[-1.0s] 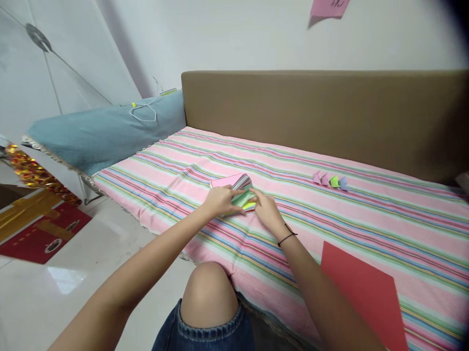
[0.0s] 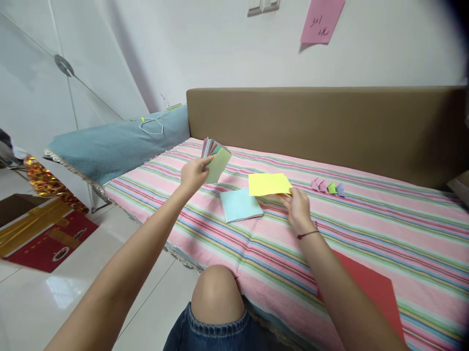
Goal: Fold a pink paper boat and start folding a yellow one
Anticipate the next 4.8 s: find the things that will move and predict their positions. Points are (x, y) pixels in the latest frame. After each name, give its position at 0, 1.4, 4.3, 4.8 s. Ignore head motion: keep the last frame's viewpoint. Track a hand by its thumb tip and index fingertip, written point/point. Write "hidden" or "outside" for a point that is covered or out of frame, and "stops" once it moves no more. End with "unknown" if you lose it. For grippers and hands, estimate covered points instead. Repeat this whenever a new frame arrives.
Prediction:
stack of colored paper: (215, 160) (245, 198) (248, 200) (248, 200)
yellow paper sheet: (269, 184) (341, 218) (374, 282) (401, 295)
red paper sheet: (364, 297) (363, 289) (320, 219) (320, 219)
left hand: (206, 170)/(214, 157) (256, 211)/(257, 198) (428, 287)/(417, 277) (382, 285)/(377, 292)
right hand: (290, 188)/(287, 188) (384, 278)/(381, 264) (385, 307)/(375, 310) (430, 314)/(420, 290)

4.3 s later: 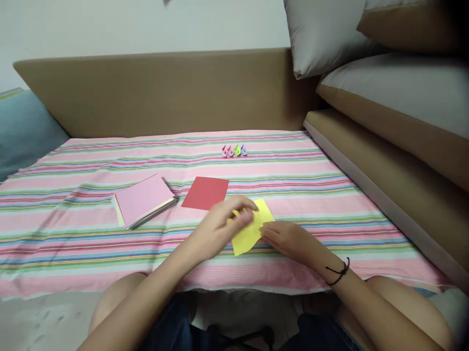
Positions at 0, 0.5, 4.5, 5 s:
yellow paper sheet: (251, 226) (265, 226) (263, 239) (264, 241)
left hand: (253, 219)/(258, 212) (251, 227)/(252, 233) unknown
right hand: (264, 239)/(262, 244) (274, 231)/(273, 216) (271, 231)/(270, 219) (270, 231)/(269, 219)

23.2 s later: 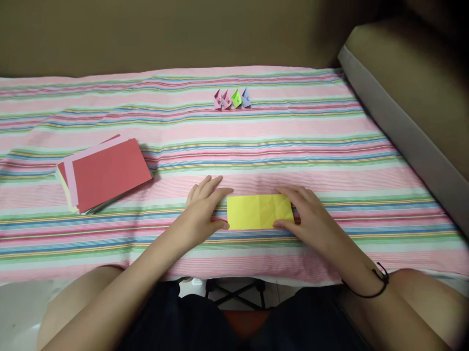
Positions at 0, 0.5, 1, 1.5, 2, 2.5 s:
yellow paper sheet: (260, 212) (260, 210) (262, 211) (261, 210) (261, 225) (259, 223)
left hand: (225, 223)/(233, 192) (257, 224)/(264, 209) (241, 225)/(252, 204) (224, 224)/(237, 194) (244, 231)/(246, 221) (256, 240)/(267, 223)
right hand: (275, 217)/(274, 190) (263, 220)/(265, 189) (288, 222)/(274, 192) (303, 214)/(286, 188) (287, 223)/(283, 195) (272, 232)/(262, 222)

